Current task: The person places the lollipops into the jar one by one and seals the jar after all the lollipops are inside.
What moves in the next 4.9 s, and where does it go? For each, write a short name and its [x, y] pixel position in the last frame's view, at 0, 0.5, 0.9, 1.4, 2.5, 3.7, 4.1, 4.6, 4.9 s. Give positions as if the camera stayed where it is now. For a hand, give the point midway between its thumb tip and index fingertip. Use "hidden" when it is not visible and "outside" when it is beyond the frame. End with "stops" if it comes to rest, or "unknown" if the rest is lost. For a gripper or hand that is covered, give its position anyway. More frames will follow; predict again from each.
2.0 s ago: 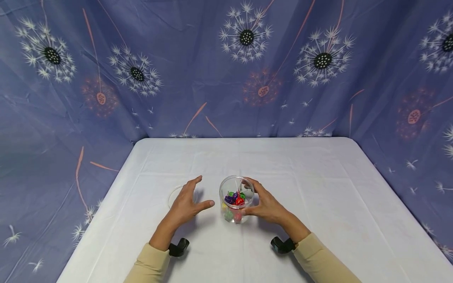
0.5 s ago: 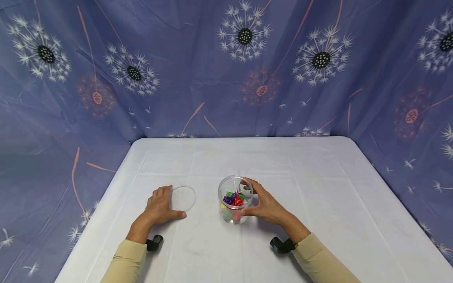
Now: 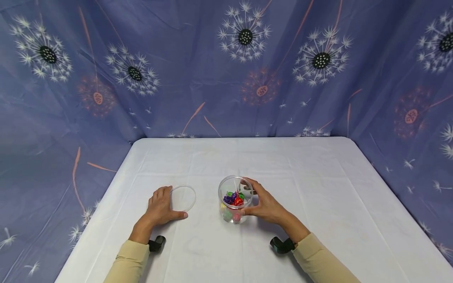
clear round plastic lid: [183, 199] [183, 198] [193, 196] [201, 194] [203, 185] [229, 183] [235, 187] [237, 190] [237, 190]
left hand: [181, 200] [182, 198] [193, 198] [201, 197] [206, 185] [234, 182] [239, 187] [237, 189] [233, 192]

